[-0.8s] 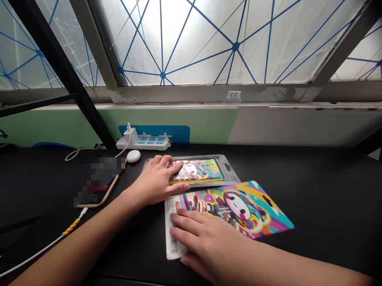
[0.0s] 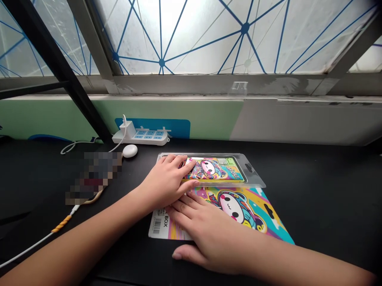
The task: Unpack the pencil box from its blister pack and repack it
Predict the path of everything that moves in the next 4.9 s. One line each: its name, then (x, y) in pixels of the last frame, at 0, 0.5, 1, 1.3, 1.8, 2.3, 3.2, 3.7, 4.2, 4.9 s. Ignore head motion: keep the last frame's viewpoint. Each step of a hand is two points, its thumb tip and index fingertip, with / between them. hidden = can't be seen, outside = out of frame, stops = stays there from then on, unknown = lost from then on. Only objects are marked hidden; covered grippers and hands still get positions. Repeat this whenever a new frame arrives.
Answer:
colorful printed backing card: (217, 213) (206, 208) (204, 205) stops
green cartoon pencil box: (206, 169) (203, 168) (199, 166) (200, 167) (201, 166) (202, 165) (208, 159) (204, 220) (215, 220) (227, 244)
left hand: (197, 181)/(196, 162) (194, 173)/(195, 161) (194, 173)/(195, 160) (194, 173)/(195, 160) (190, 168)/(190, 154) (189, 169)/(185, 150) (189, 164)/(186, 149) (157, 225)/(175, 212) (168, 240)/(166, 191) (164, 247)/(162, 192)
right hand: (170, 258)/(162, 211) (182, 202)/(185, 208) (214, 163)/(219, 161) (213, 175)/(216, 160) (214, 178)/(221, 158) (214, 175)/(214, 154) (231, 166)/(222, 152) (261, 254)/(241, 234) (256, 249)/(250, 206) (284, 217)/(271, 206)

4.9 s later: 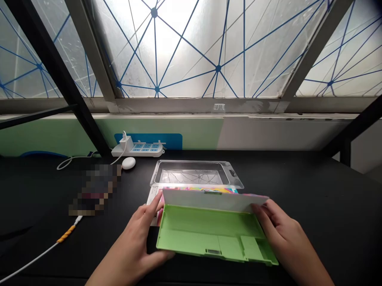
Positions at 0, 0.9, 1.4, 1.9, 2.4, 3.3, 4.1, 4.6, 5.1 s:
green cartoon pencil box: (214, 232) (205, 223) (201, 218) (197, 214) (193, 208) (197, 212) (197, 204) (187, 155) (185, 164)
left hand: (163, 243)/(161, 194) (159, 222)/(163, 215) (163, 222)/(159, 202) (166, 233)/(153, 188) (167, 228)/(156, 191) (158, 222)/(157, 195) (164, 228)/(149, 185) (168, 164)/(161, 146) (164, 174)/(160, 154)
right hand: (253, 205)/(247, 200) (249, 230)/(238, 216) (243, 210)/(243, 209) (193, 205)/(188, 196) (194, 190)/(188, 190) (240, 226)/(230, 202) (233, 213)/(231, 183) (210, 162)/(214, 150) (208, 173)/(210, 160)

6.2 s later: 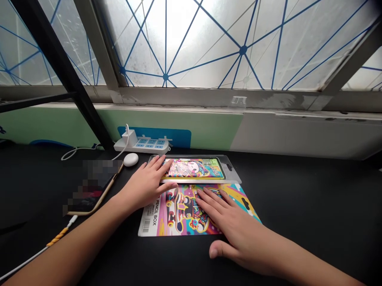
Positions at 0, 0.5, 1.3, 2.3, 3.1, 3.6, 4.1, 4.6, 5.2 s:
colorful printed backing card: (198, 209) (205, 226) (258, 208) (276, 206) (268, 217) (274, 218) (246, 212) (201, 206) (209, 204)
clear plastic blister tray: (192, 170) (189, 168) (183, 185) (186, 187) (197, 199) (198, 202) (183, 201) hidden hidden
green cartoon pencil box: (190, 168) (188, 167) (181, 184) (183, 186) (192, 198) (193, 200) (179, 197) hidden hidden
left hand: (176, 183)/(172, 161) (176, 172)/(174, 157) (174, 172)/(172, 180) (176, 180)/(174, 177) (191, 194)/(190, 188) (149, 150)/(162, 154) (138, 151)/(161, 153) (157, 162)/(160, 158) (165, 171)/(165, 162)
right hand: (203, 253)/(194, 199) (201, 210)/(204, 196) (241, 182)/(254, 193) (239, 179)/(243, 187) (228, 184)/(234, 191) (239, 192)/(243, 192) (215, 197)/(216, 179) (176, 183)/(179, 166) (235, 178)/(226, 175)

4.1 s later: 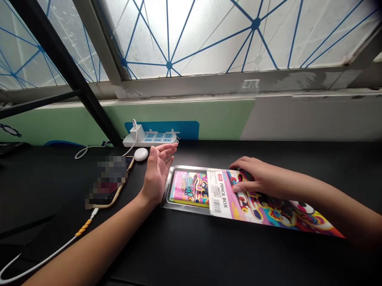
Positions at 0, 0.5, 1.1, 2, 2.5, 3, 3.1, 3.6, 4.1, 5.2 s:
colorful printed backing card: (269, 200) (222, 194) (224, 193) (227, 174) (214, 196) (212, 200) (212, 200) (218, 197) (223, 160) (222, 173)
clear plastic blister tray: (204, 191) hidden hidden (226, 160) (213, 180) (211, 184) (211, 184) (217, 180) (223, 178) hidden
green cartoon pencil box: (196, 188) hidden hidden (224, 159) (213, 178) (209, 181) (210, 181) (215, 177) (220, 178) hidden
left hand: (151, 145)/(173, 145) (169, 155)/(171, 150) (178, 164)/(176, 154) (187, 165)/(186, 166) (190, 181)/(197, 178) (190, 195)/(193, 167) (190, 195)/(194, 168) (190, 190)/(200, 164) (196, 178)/(190, 146) (197, 188)/(196, 179)
right hand: (231, 187)/(229, 169) (189, 175)/(191, 158) (252, 166)/(242, 165) (251, 168)/(257, 166) (238, 191)/(235, 194) (228, 204)/(231, 205) (229, 202)/(230, 198) (236, 182)/(235, 158) (241, 179)/(244, 158) (234, 186)/(227, 185)

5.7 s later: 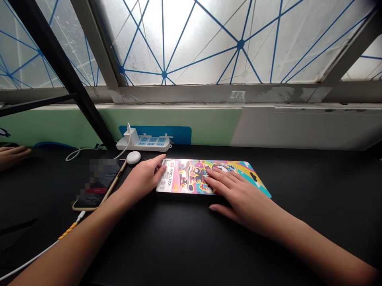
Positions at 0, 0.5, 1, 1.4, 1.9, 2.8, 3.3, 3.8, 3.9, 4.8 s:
colorful printed backing card: (211, 177) (231, 185) (216, 178) (213, 177) (255, 181) (295, 198) (286, 225) (220, 217) (219, 216) (212, 213)
clear plastic blister tray: hidden hidden hidden hidden (197, 178) (180, 173) (187, 173) (198, 176) (200, 176) (207, 172)
green cartoon pencil box: hidden hidden hidden hidden (188, 175) (176, 173) (183, 173) (195, 176) (198, 176) (204, 172)
left hand: (166, 166)/(166, 156) (182, 172)/(177, 162) (171, 166)/(169, 159) (169, 164)/(165, 160) (167, 165)/(166, 160) (144, 162)/(148, 156) (149, 164)/(151, 158) (162, 163)/(166, 156) (172, 170)/(176, 161) (185, 170)/(190, 169)
right hand: (213, 202)/(203, 180) (203, 207)/(192, 182) (181, 195)/(173, 174) (195, 198)/(188, 173) (229, 196)/(226, 175) (246, 196)/(228, 180) (242, 234)/(213, 213) (162, 252)/(156, 208) (164, 251)/(157, 208) (153, 265)/(150, 210)

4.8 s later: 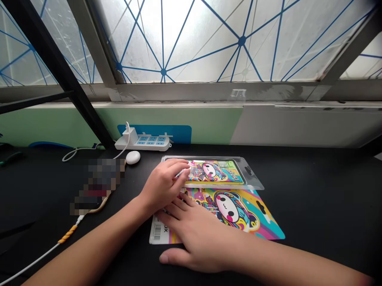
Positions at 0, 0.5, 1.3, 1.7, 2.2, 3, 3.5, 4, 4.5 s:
colorful printed backing card: (215, 213) (204, 209) (197, 204) (197, 203) (200, 205) stops
clear plastic blister tray: (209, 172) (204, 171) (203, 173) (203, 171) (197, 170) (194, 178) (197, 168) stops
green cartoon pencil box: (207, 172) (201, 170) (200, 172) (200, 170) (195, 168) (192, 168) (203, 202) (216, 219) (218, 220)
left hand: (187, 170)/(191, 169) (177, 171)/(179, 163) (169, 167)/(176, 162) (170, 167)/(177, 161) (175, 204)/(181, 165) (173, 170)/(171, 151) (163, 203)/(180, 201) (173, 246)/(175, 203) (173, 241)/(165, 187)
right hand: (157, 268)/(152, 212) (146, 228)/(146, 199) (169, 229)/(160, 201) (173, 221)/(162, 204) (206, 167)/(206, 162) (207, 175)/(214, 160) (245, 214)/(238, 196) (249, 248)/(245, 214) (260, 237)/(245, 205)

